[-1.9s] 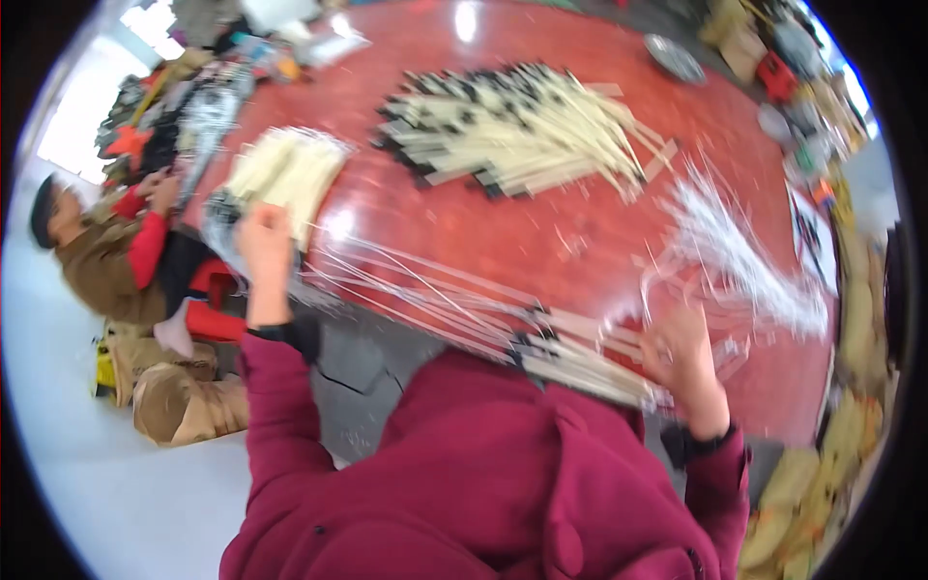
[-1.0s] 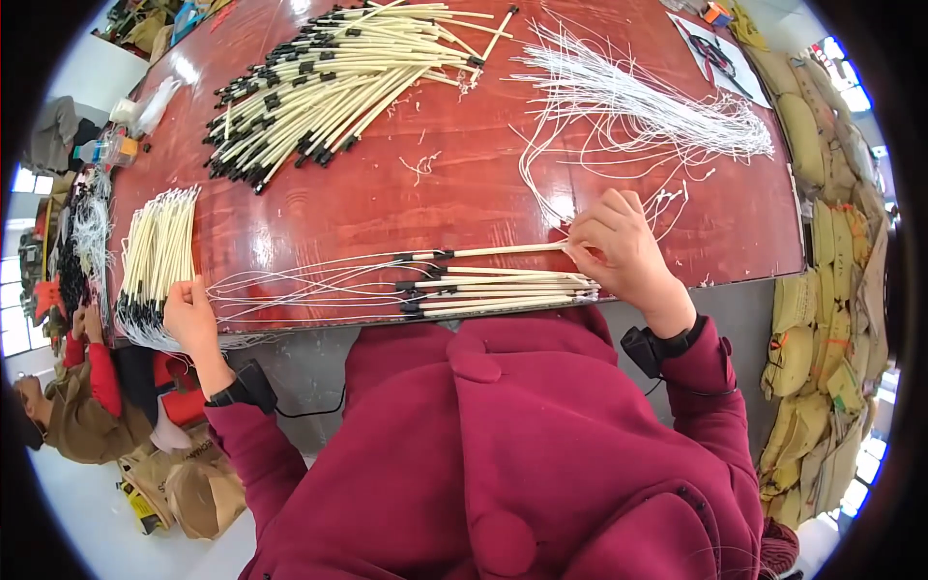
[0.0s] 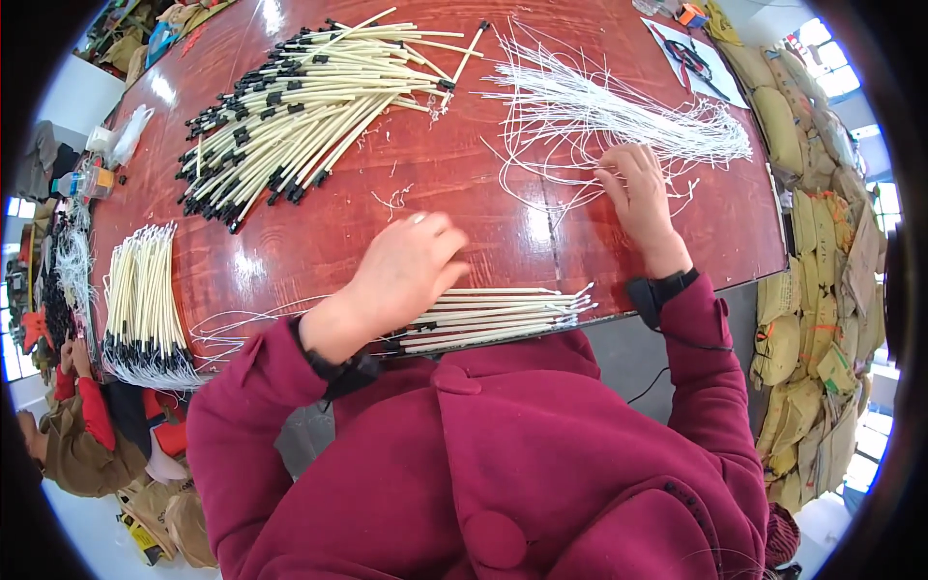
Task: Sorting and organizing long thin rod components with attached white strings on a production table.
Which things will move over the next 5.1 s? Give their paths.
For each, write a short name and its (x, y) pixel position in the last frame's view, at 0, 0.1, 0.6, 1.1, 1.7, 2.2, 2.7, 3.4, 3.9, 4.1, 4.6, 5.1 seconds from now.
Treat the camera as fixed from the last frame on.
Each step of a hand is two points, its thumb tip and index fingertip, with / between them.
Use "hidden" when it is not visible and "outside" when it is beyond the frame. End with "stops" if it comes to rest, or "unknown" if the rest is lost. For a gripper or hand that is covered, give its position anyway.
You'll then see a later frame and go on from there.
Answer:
cream rod with black tip: hidden hidden hidden hidden hidden hidden (337, 175) (248, 313) (253, 309) (312, 271) (373, 250) (445, 256)
thin white string: hidden hidden (545, 223) (407, 251) (382, 260) (382, 260) (382, 260) (382, 260) (374, 262) (404, 255) (333, 266) (279, 275)
left hand: (464, 271)/(461, 247) (509, 252)/(500, 230) (491, 250)/(480, 242) (328, 292)/(317, 286) (343, 176)/(329, 157) (371, 130)/(368, 121) (362, 179)/(362, 177) (265, 304)/(266, 295) (275, 298)/(275, 290) (337, 274)/(338, 271) (323, 265)/(305, 253) (191, 284)/(189, 285)
right hand: (604, 172)/(610, 164) (601, 184)/(605, 174) (594, 219)/(595, 200) (501, 247)/(489, 196) (501, 277)/(496, 215) (504, 269)/(490, 219) (505, 273)/(493, 228) (505, 260)/(492, 220) (502, 259)/(490, 218) (492, 272)/(477, 224) (477, 242)/(461, 193) (517, 253)/(517, 252)

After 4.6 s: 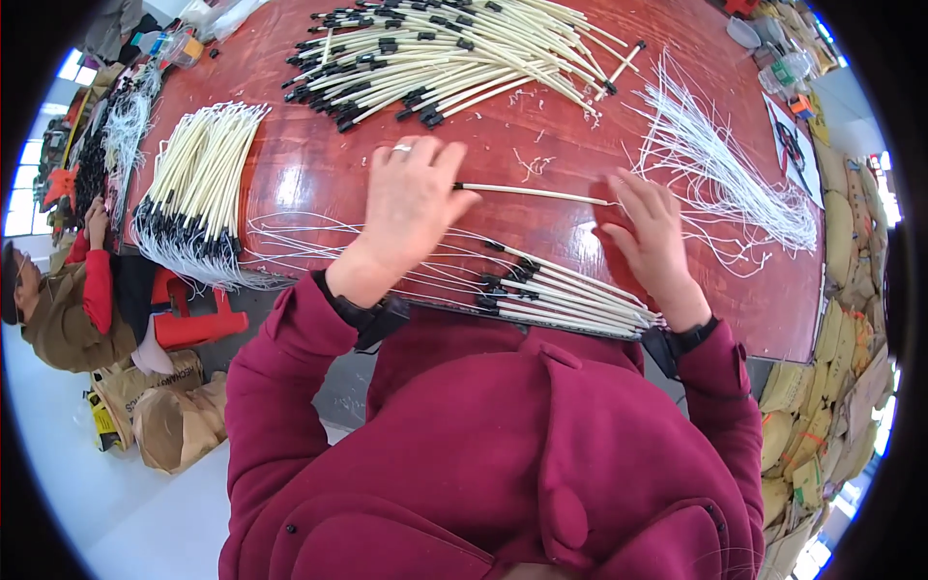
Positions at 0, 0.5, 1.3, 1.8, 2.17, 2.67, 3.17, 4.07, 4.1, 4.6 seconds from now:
cream rod with black tip: (532, 191) (566, 228) (559, 274) stops
thin white string: (487, 190) (414, 179) hidden hidden hidden hidden hidden hidden hidden hidden
thin white string: hidden hidden hidden hidden hidden (693, 225) (695, 226) (553, 197) (549, 197) (546, 200)
left hand: (473, 186)/(460, 167) (291, 157)/(285, 159) (623, 245)/(652, 215) (661, 210)/(661, 203) (691, 205)/(692, 204) (694, 208)/(696, 204) (692, 218)/(688, 212) (458, 186)/(438, 187) (454, 186)/(433, 185) (561, 88)/(562, 85)
right hand: (611, 224)/(616, 176) (641, 247)/(644, 245) (672, 270)/(677, 231) (719, 238)/(733, 208) (692, 249)/(701, 223) (696, 250)/(698, 228) (692, 252)/(693, 226) (640, 259)/(644, 218) stops

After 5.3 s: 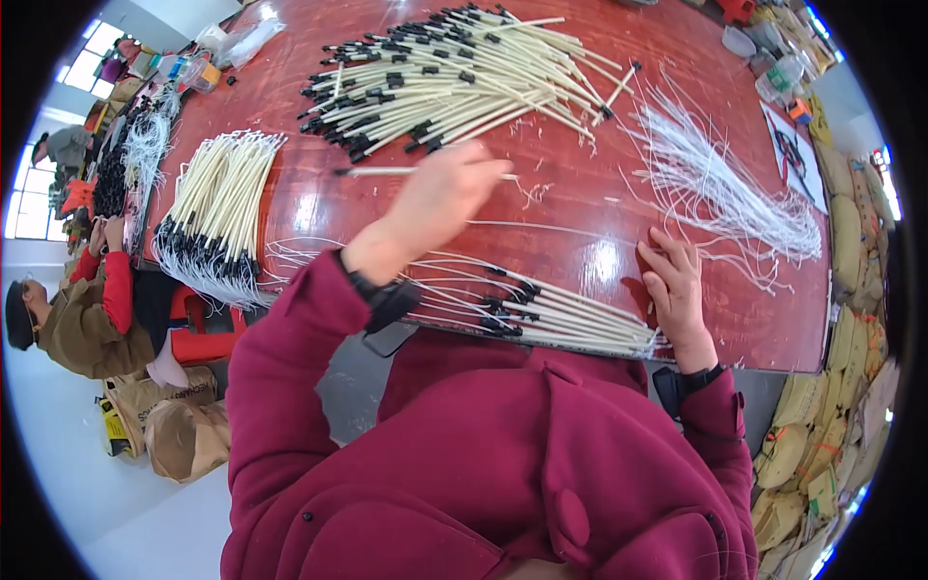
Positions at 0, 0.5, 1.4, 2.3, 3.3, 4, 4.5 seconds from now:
cream rod with black tip: (425, 171) (380, 224) (497, 209) (569, 252) (571, 289) stops
thin white string: (551, 228) (551, 228) (583, 230) (411, 198) hidden hidden hidden
thin white string: hidden hidden hidden hidden (661, 254) (672, 229) (610, 217)
left hand: (495, 182)/(502, 173) (436, 224)/(439, 214) (544, 233)/(541, 231) (300, 183)/(294, 184) (623, 240)/(630, 230) (643, 239)/(647, 231) (535, 193)/(523, 197)
right hand: (649, 273)/(647, 246) (648, 270)/(645, 243) (598, 281)/(596, 235) (640, 273)/(645, 269) (679, 272)/(689, 262) (665, 278)/(675, 243) (661, 288)/(677, 243)

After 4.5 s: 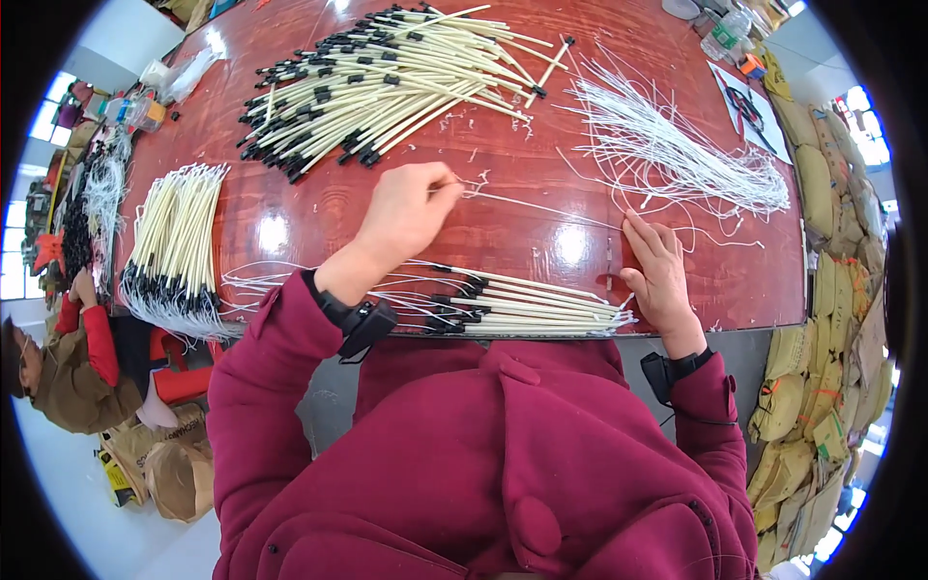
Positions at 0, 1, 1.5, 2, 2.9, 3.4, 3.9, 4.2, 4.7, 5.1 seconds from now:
cream rod with black tip: hidden (467, 117) (325, 260) (344, 261) (471, 216) (485, 220) (483, 235) (486, 245) (484, 233) (486, 227)
thin white string: (544, 207) (501, 237) (501, 237) (506, 230) (397, 170) (423, 190) (404, 215) (413, 238) (367, 201) (353, 187)
left hand: (466, 193)/(456, 198) (511, 144)/(514, 143) (372, 249)/(377, 240) (391, 248)/(396, 237) (415, 183)/(394, 169) (399, 189)/(388, 186) (382, 183)/(370, 185) (390, 211)/(385, 215) (305, 170)/(304, 173) (192, 252)/(184, 247)
right hand: (618, 271)/(630, 222) (616, 269)/(624, 226) (613, 263)/(620, 223) (614, 257)/(621, 217) (564, 241)/(567, 192) (556, 224)/(556, 222) (558, 232)/(557, 228) (560, 237)/(557, 234) (561, 230)/(561, 230) (612, 255)/(610, 249)

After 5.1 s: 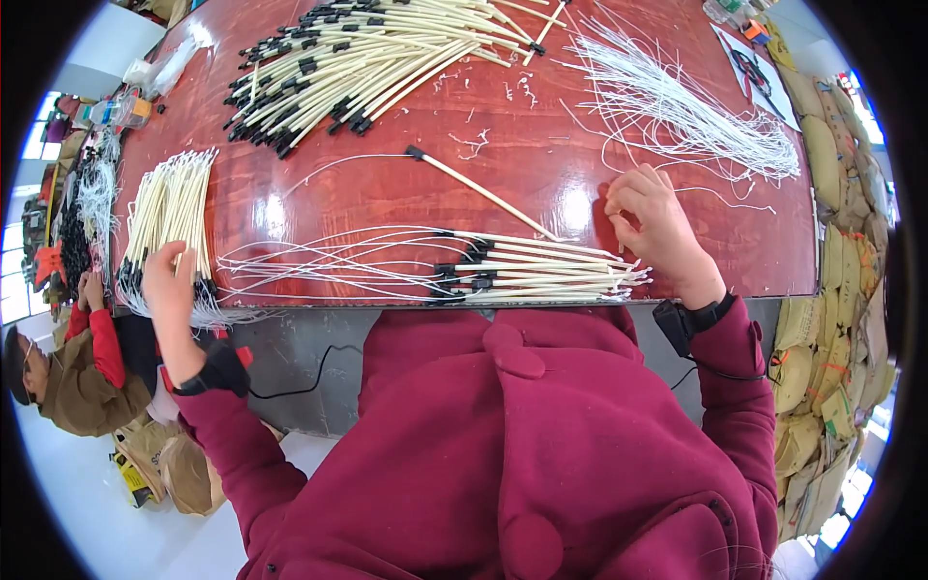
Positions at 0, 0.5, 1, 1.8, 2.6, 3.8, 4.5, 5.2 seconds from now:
cream rod with black tip: (522, 241) (522, 241) (540, 226) (521, 237) stops
cream rod with black tip: (481, 191) (500, 180) (538, 216) (515, 221) stops
cream rod with black tip: hidden hidden hidden hidden hidden (328, 172) (268, 255) (369, 187)
thin white string: hidden hidden hidden (616, 163) (466, 181) (426, 202) (426, 202) (479, 193)
left hand: (180, 246)/(172, 242) (433, 180)/(436, 170) (519, 194)/(521, 185) (592, 175)/(588, 168) (365, 195)/(352, 199) (356, 169)/(366, 153) (295, 247)/(300, 232) (399, 194)/(404, 188)
right hand: (619, 216)/(617, 210) (648, 196)/(645, 174) (619, 201)/(619, 171) (621, 222)/(618, 193) (609, 217)/(611, 172) (610, 213)/(606, 177) (605, 213)/(602, 175) (587, 222)/(585, 176)

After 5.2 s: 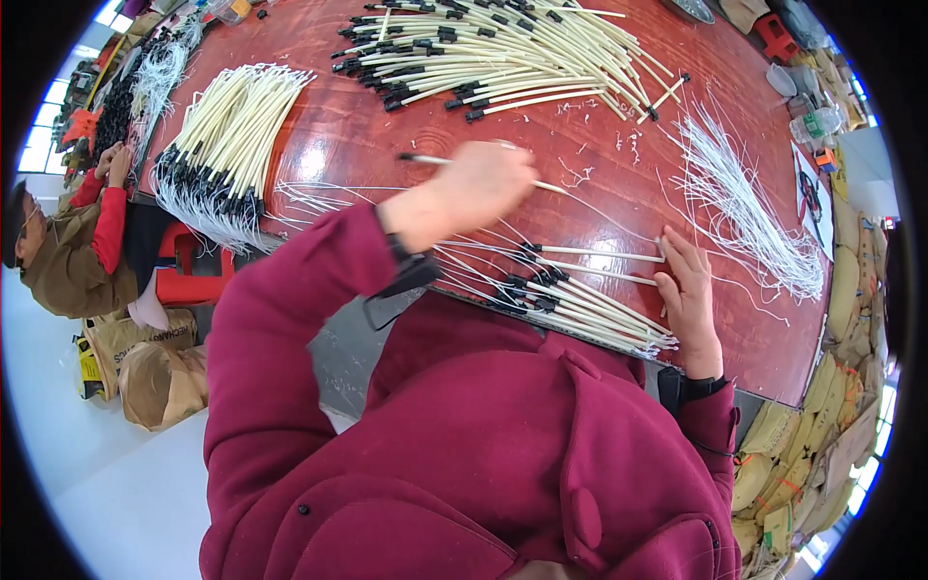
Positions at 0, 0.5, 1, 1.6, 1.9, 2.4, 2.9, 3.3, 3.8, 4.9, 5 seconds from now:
cream rod with black tip: (486, 171) (571, 196) (563, 196) (559, 197) (558, 197) (564, 199) (589, 268) (589, 295) stops
thin white string: (609, 219) hidden hidden hidden hidden (501, 163) (537, 171) (537, 171) hidden hidden hidden
thin white string: hidden hidden hidden hidden hidden hidden hidden (696, 218) (676, 225) (573, 205) (573, 205)
left hand: (510, 189)/(515, 185) (511, 167)/(506, 156) (513, 192)/(509, 182) (499, 192)/(502, 180) (496, 188)/(498, 181) (452, 155)/(447, 150) (400, 158)/(403, 136) (577, 279)/(590, 262) (612, 280)/(620, 255) (515, 169)/(504, 158) (525, 156)/(516, 145)
right hand: (655, 274)/(665, 236) (637, 236)/(644, 191) (618, 218)/(614, 197) (617, 211)/(617, 210) (616, 211)/(617, 211) (625, 215)/(625, 216) (661, 297)/(669, 292) (695, 267)/(706, 243) (682, 289)/(684, 264) (657, 278)/(660, 240) (657, 279)/(659, 240)

